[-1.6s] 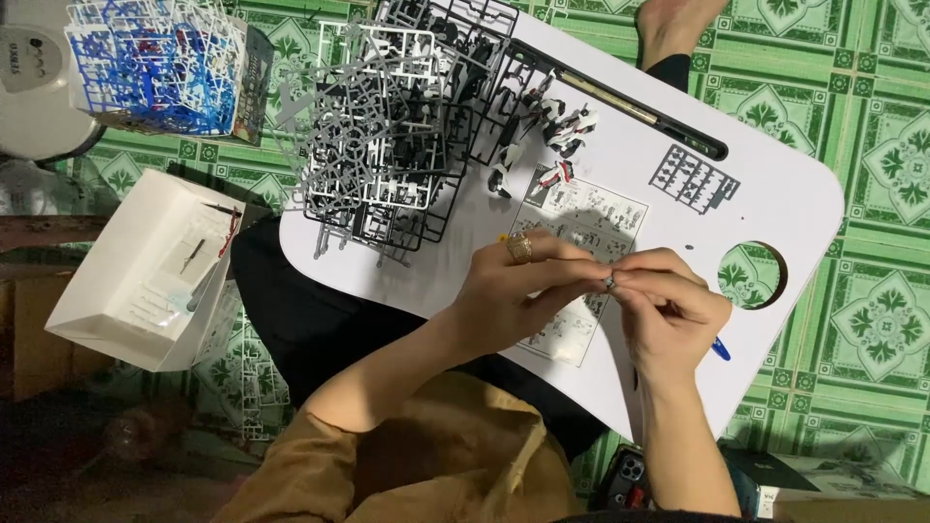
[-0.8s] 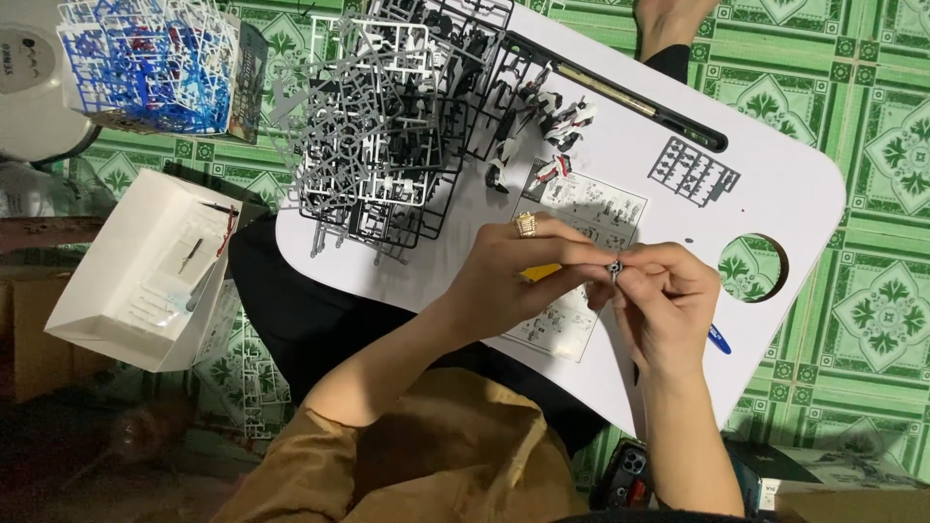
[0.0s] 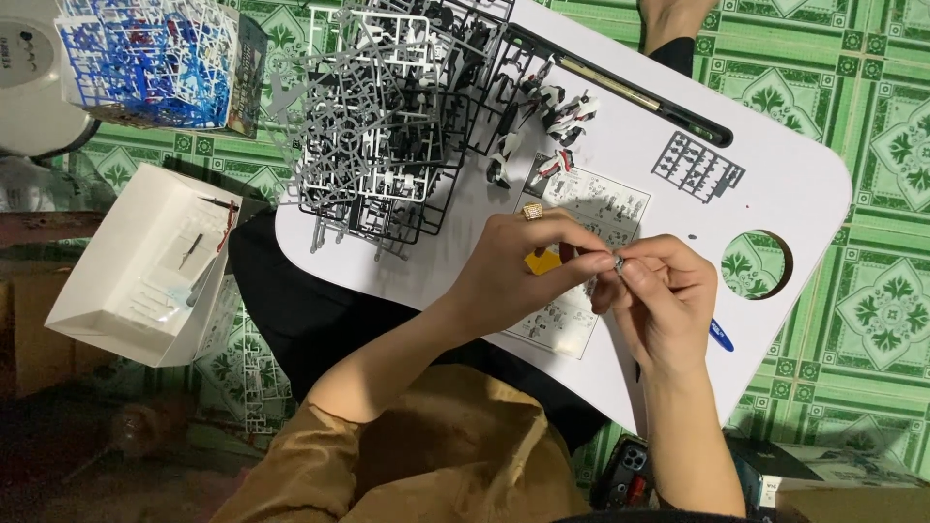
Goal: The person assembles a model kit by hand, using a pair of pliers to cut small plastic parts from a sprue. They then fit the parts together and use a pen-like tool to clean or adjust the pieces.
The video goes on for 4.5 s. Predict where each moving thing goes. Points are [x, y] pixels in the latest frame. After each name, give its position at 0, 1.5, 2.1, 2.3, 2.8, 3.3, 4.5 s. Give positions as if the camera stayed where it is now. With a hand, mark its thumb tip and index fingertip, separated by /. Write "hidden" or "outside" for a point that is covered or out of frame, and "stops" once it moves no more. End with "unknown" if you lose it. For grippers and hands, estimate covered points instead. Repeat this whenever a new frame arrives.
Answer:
left hand: [603, 264]/[609, 264] [602, 268]/[617, 250] [602, 266]/[619, 269] [600, 261]/[622, 273] [617, 270]/[624, 265] [623, 277]/[628, 273] [597, 289]/[614, 259]
right hand: [631, 267]/[625, 257] [627, 265]/[622, 258] [627, 270]/[624, 267] [624, 269]/[620, 268] [636, 268]/[631, 264] [639, 273]/[616, 277] [664, 268]/[628, 282]

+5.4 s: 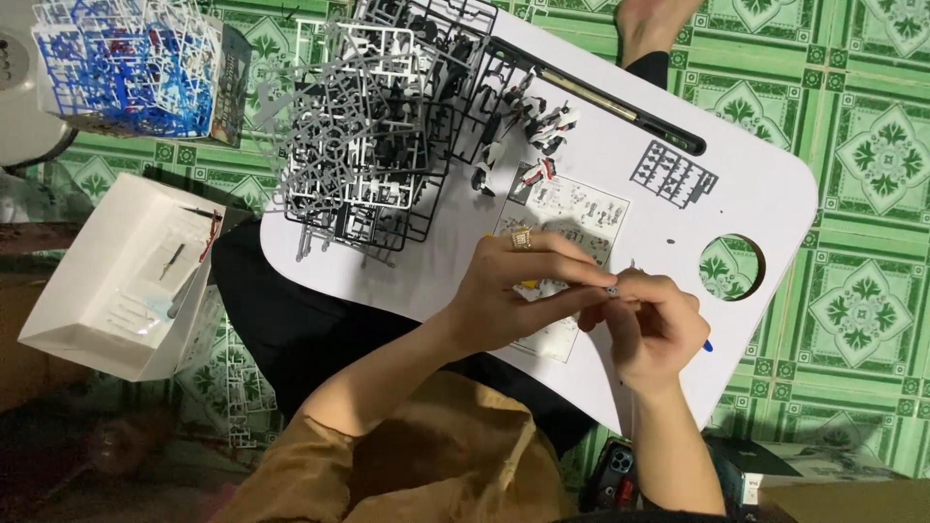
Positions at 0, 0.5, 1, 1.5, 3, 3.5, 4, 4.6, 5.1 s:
small gray model part: [612, 291] [614, 295] [609, 298] [607, 287] [622, 279] [620, 285] [632, 298] [629, 297] [621, 301]
tiny gray plastic piece: hidden hidden hidden hidden hidden [583, 276] [593, 293] stops
left hand: [600, 298]/[607, 288] [605, 293]/[612, 293] [599, 300]/[605, 287] [596, 298]/[604, 278] [580, 282]/[592, 257] [577, 283]/[600, 269] [578, 305]/[601, 285] [586, 309]/[596, 282] [585, 291]/[601, 277]
right hand: [606, 296]/[602, 294] [616, 301]/[616, 294] [607, 298]/[616, 296] [603, 287]/[619, 280] [619, 288]/[628, 273] [624, 296]/[636, 274] [631, 309]/[642, 288] [628, 308]/[641, 288] [614, 311]/[631, 292]

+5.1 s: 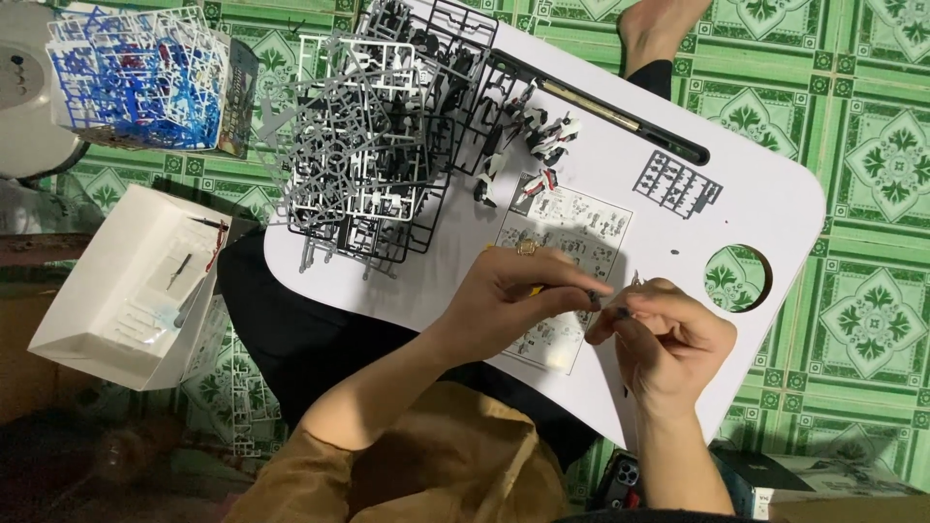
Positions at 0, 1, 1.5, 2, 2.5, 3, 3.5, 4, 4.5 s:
small gray model part: [622, 312] [611, 299] [609, 301] [611, 302] [613, 303] [611, 296] [614, 296] [613, 308] [616, 316]
left hand: [584, 303]/[600, 290] [601, 308]/[613, 291] [601, 305]/[611, 291] [599, 312]/[610, 298] [595, 303]/[609, 294] [597, 296]/[609, 293] [600, 297]/[609, 294] [608, 315]/[615, 294] [605, 318]/[603, 315]
right hand: [616, 322]/[632, 303] [603, 308]/[625, 292] [598, 305]/[614, 301] [605, 306]/[618, 301] [606, 312]/[618, 297] [608, 308]/[618, 289] [606, 305]/[617, 289] [607, 311]/[614, 299] [618, 318]/[623, 309]

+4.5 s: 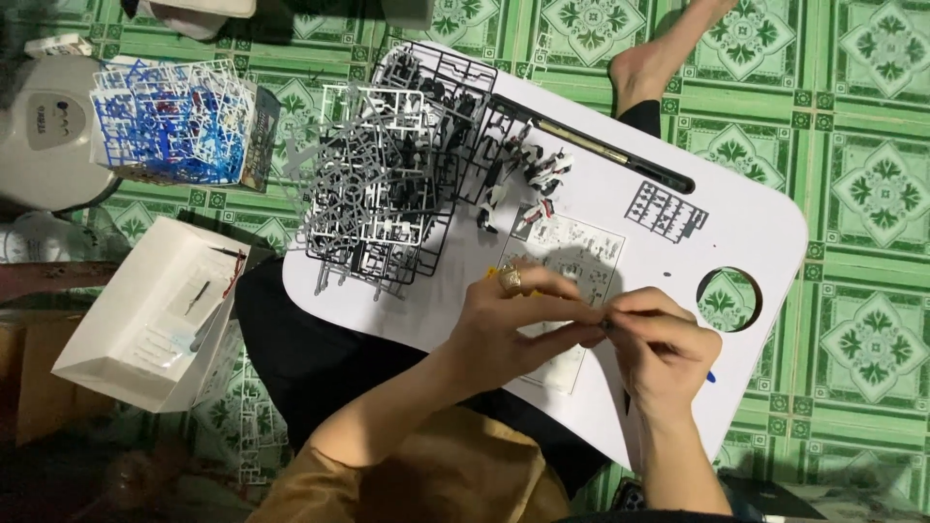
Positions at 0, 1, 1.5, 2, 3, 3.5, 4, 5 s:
right hand: [612, 329]/[616, 321] [623, 327]/[637, 312] [614, 329]/[630, 319] [629, 325]/[635, 315] [623, 321]/[631, 309] [613, 326]/[630, 320] [611, 324]/[623, 320] [606, 319]/[615, 320]

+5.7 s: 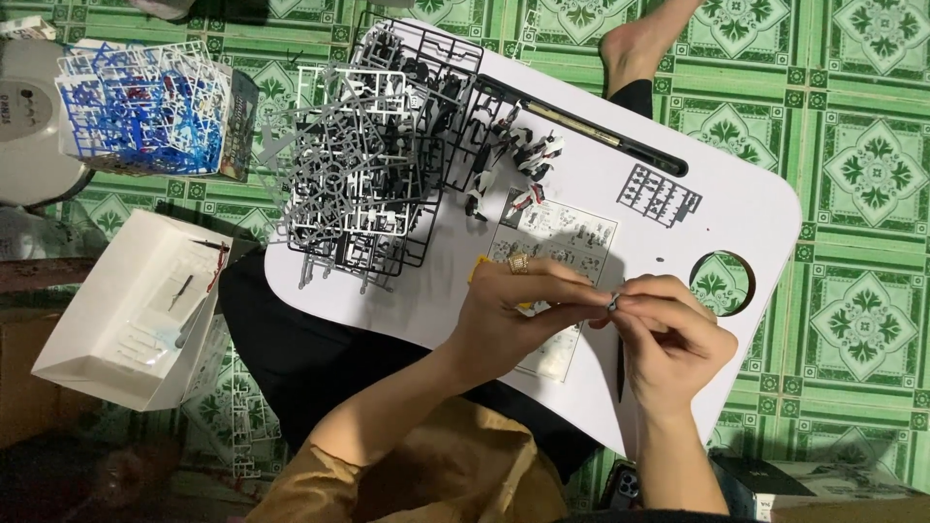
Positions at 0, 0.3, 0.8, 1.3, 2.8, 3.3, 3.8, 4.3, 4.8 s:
small gray model part: [613, 302] [614, 305] [613, 298] [608, 300] [598, 307] [602, 295] [607, 289] [584, 282] [571, 288]
left hand: [607, 314]/[610, 304] [607, 310]/[610, 303] [597, 302]/[605, 294] [597, 305]/[605, 297] [582, 312]/[586, 300] [590, 304]/[593, 295] [591, 300]/[596, 288] [567, 284]/[569, 282] [546, 298]/[548, 289]
right hand: [613, 313]/[622, 313] [612, 311]/[625, 309] [610, 306]/[625, 301] [601, 302]/[611, 299] [598, 314]/[607, 309] [605, 305]/[614, 297] [604, 288]/[618, 282] [591, 286]/[599, 279] [583, 294]/[591, 284]

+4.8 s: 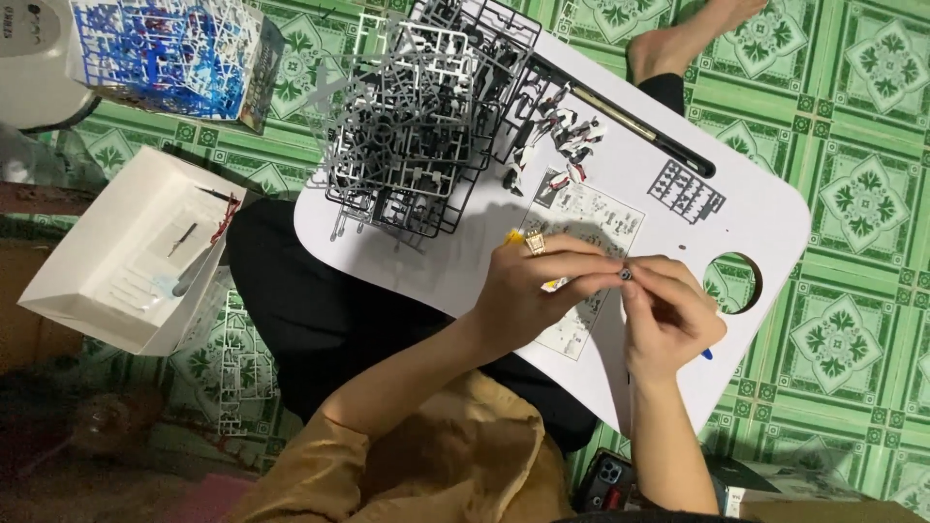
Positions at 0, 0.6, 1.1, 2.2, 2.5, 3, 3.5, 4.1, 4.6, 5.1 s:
left hand: [614, 277]/[615, 269] [600, 274]/[616, 265] [603, 292]/[610, 267] [610, 278]/[627, 274] [611, 269]/[627, 265] [605, 264]/[619, 253] [590, 279]/[606, 264] [601, 276]/[611, 264] [634, 277]/[643, 267] [600, 264]/[607, 251]
right hand: [627, 283]/[633, 275] [620, 266]/[621, 264] [616, 284]/[618, 280] [617, 286]/[604, 282] [619, 270]/[603, 278] [633, 259]/[615, 282] [595, 279]/[591, 269] [609, 282]/[587, 269] [634, 272]/[613, 289] [618, 271]/[601, 289]

